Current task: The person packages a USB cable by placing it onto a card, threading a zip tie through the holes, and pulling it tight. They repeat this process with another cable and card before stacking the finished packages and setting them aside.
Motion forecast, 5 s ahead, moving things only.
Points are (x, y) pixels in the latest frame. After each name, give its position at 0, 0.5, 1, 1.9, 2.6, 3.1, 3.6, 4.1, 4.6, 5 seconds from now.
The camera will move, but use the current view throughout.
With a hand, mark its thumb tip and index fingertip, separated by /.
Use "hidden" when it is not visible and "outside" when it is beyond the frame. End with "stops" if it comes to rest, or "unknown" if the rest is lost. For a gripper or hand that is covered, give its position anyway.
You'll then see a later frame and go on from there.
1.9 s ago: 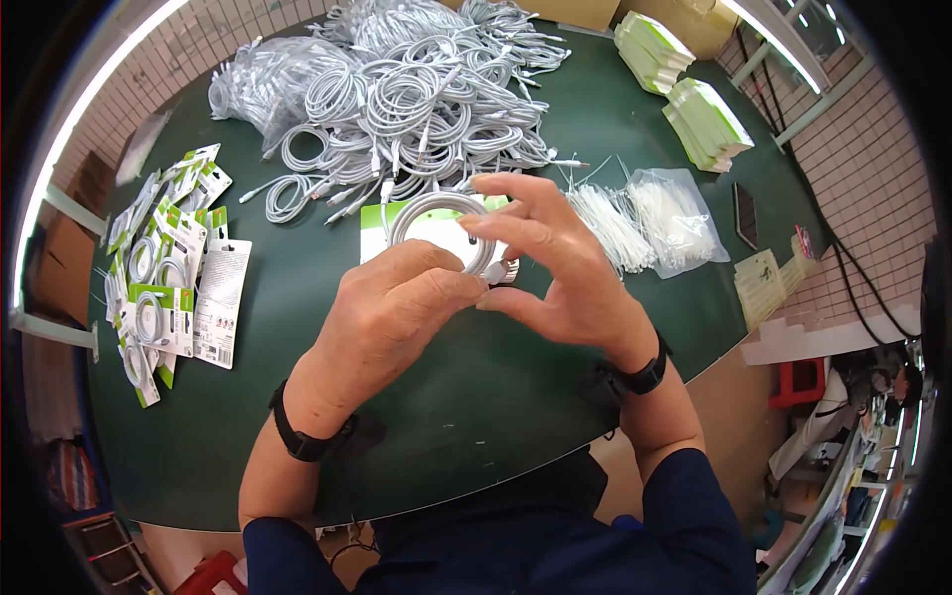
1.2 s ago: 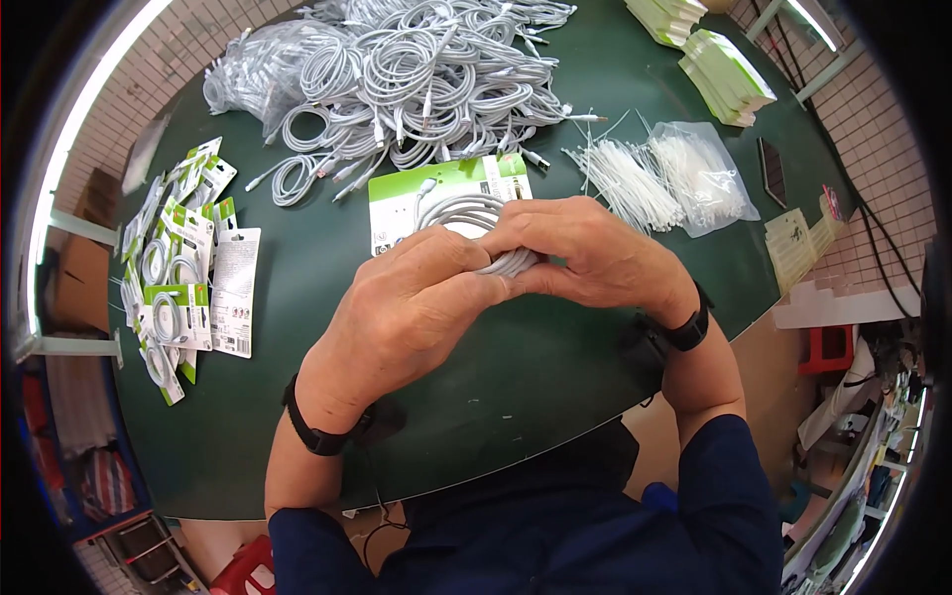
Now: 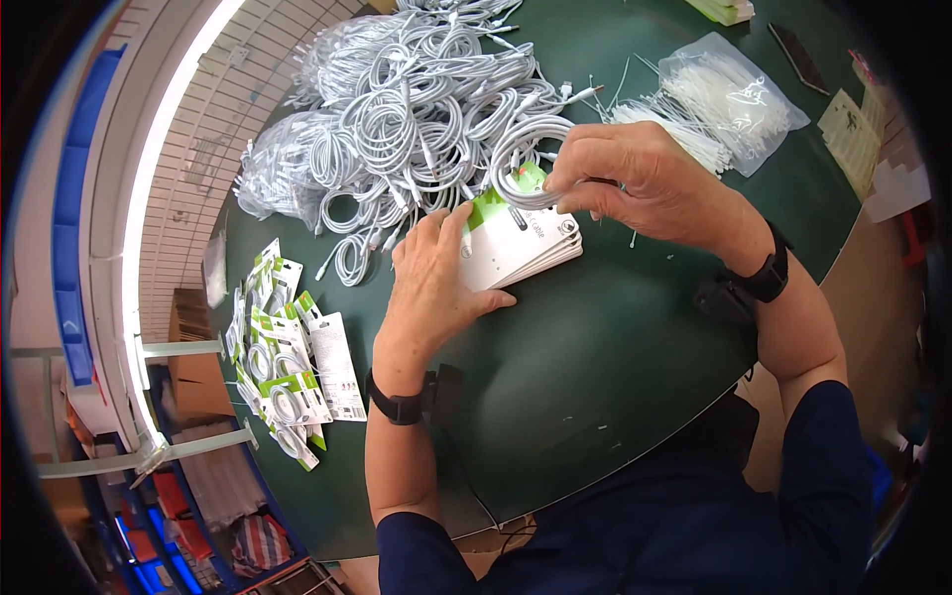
coiled white USB cable: (535, 161) (537, 137) (503, 290) (499, 243) (501, 333) (495, 313) (490, 322) (495, 314) (504, 314) (501, 307)
green and white packaging card: (509, 231) (497, 217) (545, 339) (516, 316) (516, 364) (492, 345) (487, 339) (489, 328) (504, 329) (496, 320)
left hand: (496, 296)/(469, 208) (468, 277)/(457, 229) (522, 359)/(527, 337) (507, 337)/(500, 335) (507, 381)/(536, 358) (515, 361)/(527, 327) (479, 331)/(497, 307) (484, 327)/(484, 306) (488, 327)/(489, 303) (495, 319)/(485, 295)
right hand: (564, 204)/(561, 186) (573, 182)/(564, 161) (546, 324)/(528, 320) (529, 278)/(517, 267) (544, 365)/(525, 363) (540, 347)/(525, 344) (533, 360)/(516, 351) (538, 354)/(518, 349) (531, 367)/(517, 355) (528, 360)/(512, 346)

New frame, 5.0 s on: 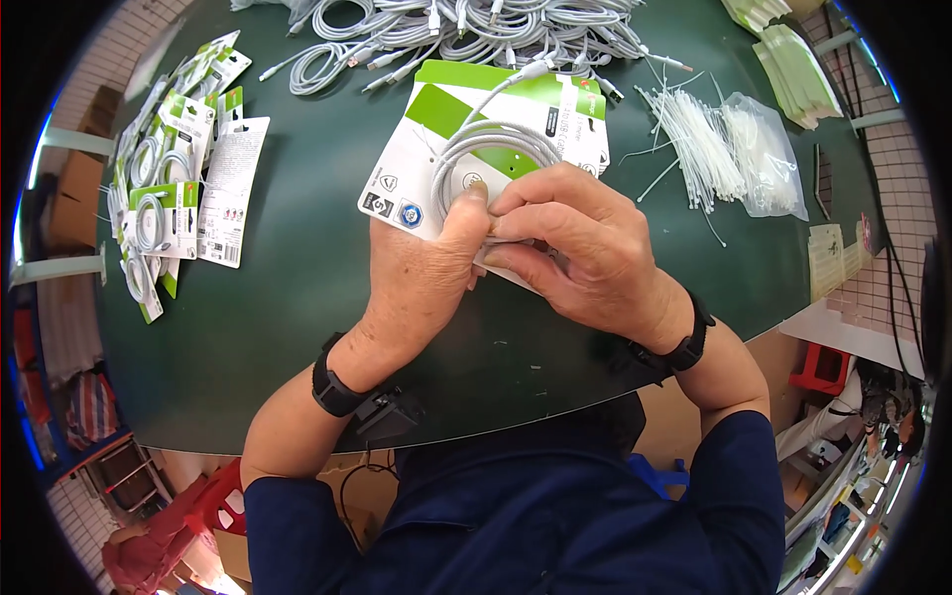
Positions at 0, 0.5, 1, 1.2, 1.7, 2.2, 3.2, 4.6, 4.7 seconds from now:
coiled white USB cable: (498, 178) (450, 167) (397, 149) (392, 146) (379, 125) (404, 113) (680, 461) (692, 447) (695, 449)
green and white packaging card: (485, 190) (461, 179) (429, 165) (428, 162) (427, 138) (434, 123) (587, 394) (591, 391) (587, 382)
white zip tie: (657, 180) (657, 180) (635, 185) (608, 172) (610, 166) (627, 184) (668, 215) (593, 319) (592, 284)
left hand: (482, 189)/(473, 162) (439, 169)/(424, 141) (394, 150)/(381, 131) (390, 150)/(378, 126) (380, 131)/(366, 99) (396, 122)/(376, 94) (534, 380)/(588, 352) (547, 367)/(600, 344) (546, 357)/(592, 335)
right hand: (496, 254)/(501, 225) (650, 131)/(657, 105) (652, 181)/(652, 162) (626, 178)/(630, 170) (623, 167)/(631, 159) (633, 197)/(643, 193) (631, 212)/(643, 197) (596, 325)/(595, 317) (585, 300)/(577, 278)

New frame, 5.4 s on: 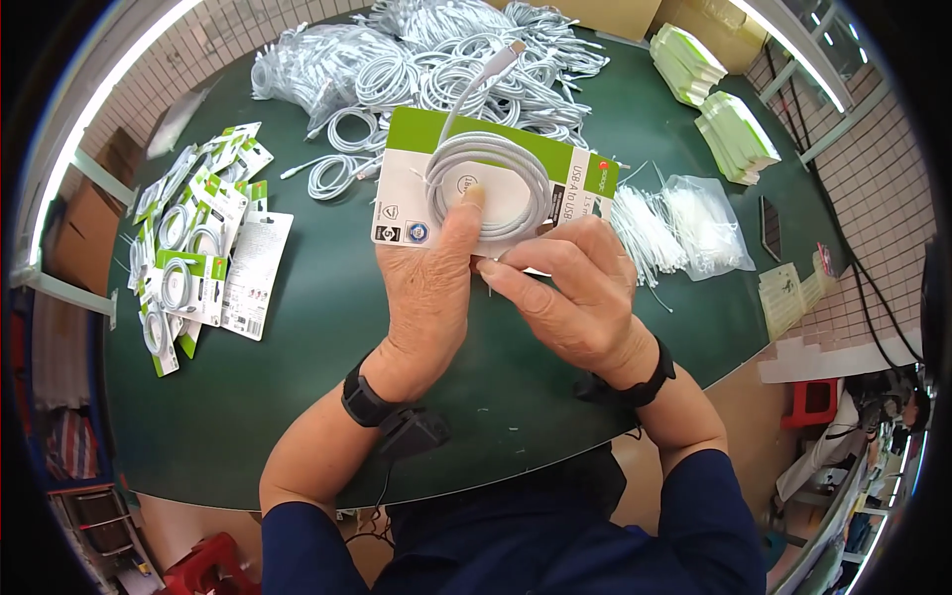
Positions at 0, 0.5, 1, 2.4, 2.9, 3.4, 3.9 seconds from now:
coiled white USB cable: (488, 189) (497, 189) (509, 202) (504, 196) (504, 195) (514, 212) (528, 222)
green and white packaging card: (491, 190) (496, 186) (500, 197) (491, 191) (493, 191) (502, 212) (518, 219)
white zip tie: (489, 280) (503, 287) (516, 284) (496, 320) (500, 321) (531, 272) (531, 223)
left hand: (474, 191)/(454, 161) (485, 198)/(466, 172) (491, 208)/(476, 179) (487, 204)/(449, 151) (492, 206)/(478, 173) (494, 220)/(469, 179) (512, 231)/(502, 203)
right hand: (513, 278)/(498, 269) (503, 287)/(500, 286) (507, 254)/(510, 250) (491, 291)/(498, 283) (486, 311)/(500, 305) (519, 260)/(539, 252) (536, 238)/(543, 231)

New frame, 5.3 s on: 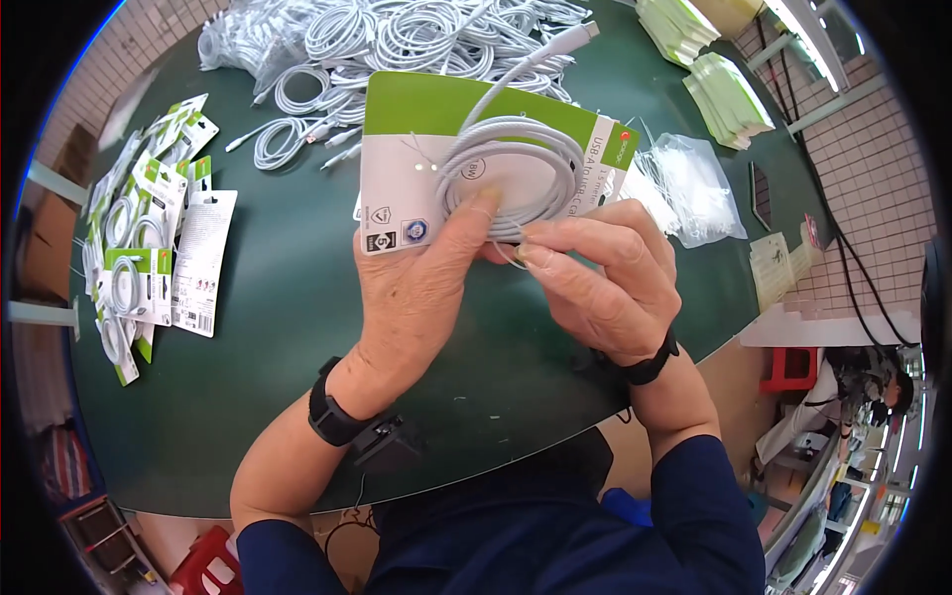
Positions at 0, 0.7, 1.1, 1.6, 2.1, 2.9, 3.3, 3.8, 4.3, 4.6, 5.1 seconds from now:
coiled white USB cable: (509, 178) (500, 177) (500, 178) (498, 189) (483, 183) (512, 213) (529, 251) (520, 313) (505, 326) (517, 355) (529, 445)
green and white packaging card: (491, 167) (483, 165) (486, 168) (490, 180) (480, 176) (512, 199) (526, 228) (518, 289) (508, 297) (515, 330) (492, 363)
white zip tie: (513, 260) (503, 262) (502, 262) (491, 261) (481, 243) (486, 274) (498, 302) (491, 338) (479, 330) (489, 275) (487, 288)
left hand: (492, 193)/(474, 149) (482, 192)/(461, 146) (481, 194)/(460, 150) (480, 207)/(469, 170) (465, 194)/(453, 162) (494, 216)/(474, 149) (500, 254)/(497, 188) (492, 314)/(498, 277) (482, 321)/(489, 294) (507, 347)/(514, 326) (502, 374)/(501, 341)
right hand: (535, 256)/(529, 255) (521, 251)/(515, 251) (517, 238)/(512, 238) (514, 240)/(509, 232) (514, 219)/(516, 206) (566, 211)/(521, 184) (551, 205)/(496, 175) (506, 300)/(494, 296) (487, 289)/(504, 288) (485, 260)/(495, 264) (486, 251)/(489, 253)

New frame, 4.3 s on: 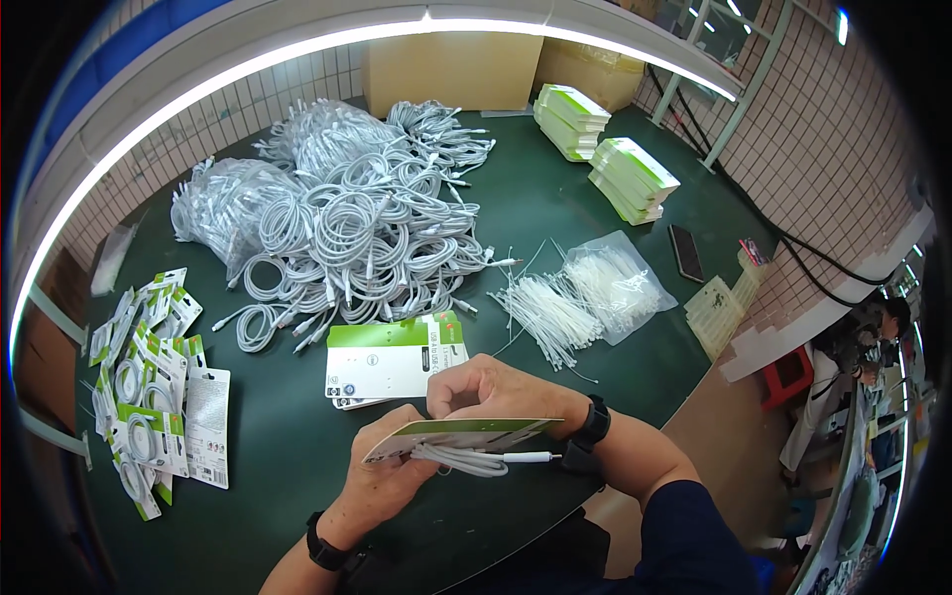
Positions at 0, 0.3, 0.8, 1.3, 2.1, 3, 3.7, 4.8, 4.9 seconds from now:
coiled white USB cable: (464, 460) (479, 480) (505, 546) (453, 487) (405, 375) (412, 435) (414, 435) (423, 440) (422, 440)
green and white packaging card: (461, 437) (473, 461) (460, 490) (421, 461) (416, 377) (420, 428) (413, 427) (435, 429) (435, 429)
white zip tie: (443, 467) (445, 422) (444, 433) (432, 437) (411, 410) hidden (402, 406) (408, 409) (409, 410)
left hand: (445, 460)/(445, 438) (470, 475)/(470, 459) (471, 496)/(462, 472) (434, 446)/(416, 442) (363, 394)/(340, 355) (391, 436)/(396, 395) (392, 436)/(394, 427) (395, 448)/(398, 440) (394, 447)/(397, 442)
right hand: (441, 436)/(457, 431) (438, 411)/(448, 413) (437, 405)/(440, 406) (441, 434)/(446, 429) (459, 354)/(446, 331) (435, 408)/(427, 396) (435, 416)/(431, 407) (534, 321)/(531, 302) (531, 322)/(530, 305)

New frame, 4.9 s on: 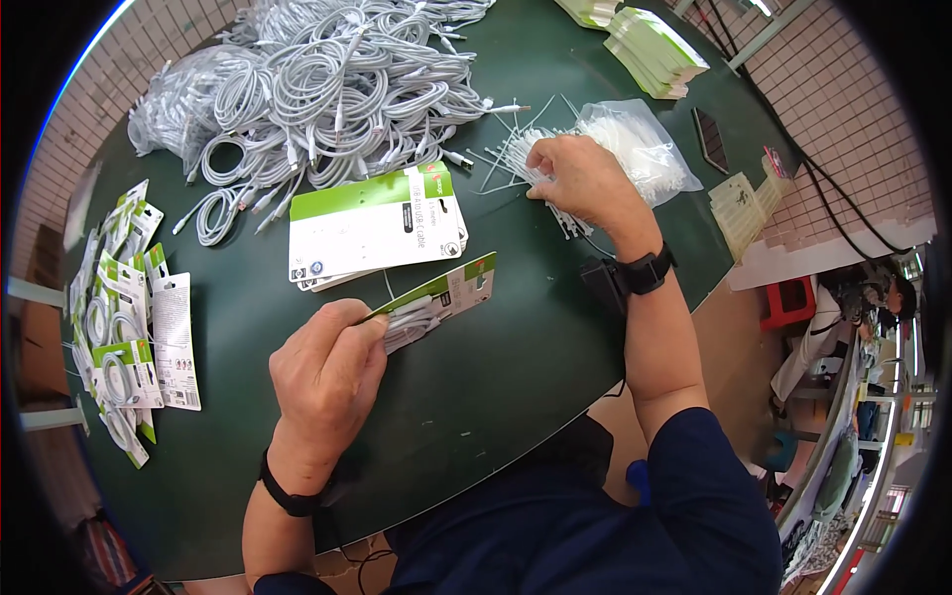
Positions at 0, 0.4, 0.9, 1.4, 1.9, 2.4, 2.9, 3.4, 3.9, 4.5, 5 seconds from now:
coiled white USB cable: (408, 323) (417, 326) (443, 321) (438, 324) (460, 331) (458, 329) (458, 332) (459, 334) (461, 340) (458, 349) (444, 357)
green and white packaging card: (422, 308) (431, 311) (459, 309) (455, 312) (470, 320) (472, 317) (472, 319) (472, 322) (475, 327) (471, 334) (460, 340)
white zip tie: (390, 286) (404, 283) (429, 283) (414, 288) (432, 294) (435, 298) hidden hidden hidden hidden hidden
white zip tie: hidden hidden (548, 167) (550, 122) (457, 212) (434, 241) (429, 256) (443, 331) (445, 333) (444, 319) (445, 305)
left hand: (374, 333)/(375, 328) (383, 331)/(383, 327) (409, 331)/(411, 324) (401, 333)/(403, 330) (415, 346)/(424, 337) (419, 344)/(425, 335) unknown
right hand: (538, 186)/(536, 166) (543, 175)/(546, 169) (557, 168)/(557, 166) (557, 134)/(557, 134) (448, 216)/(454, 224) (423, 243)/(434, 252) (420, 265)/(430, 269) (429, 314)/(436, 312) (430, 309)/(440, 316) (437, 320)/(432, 313) (479, 243)/(460, 220)

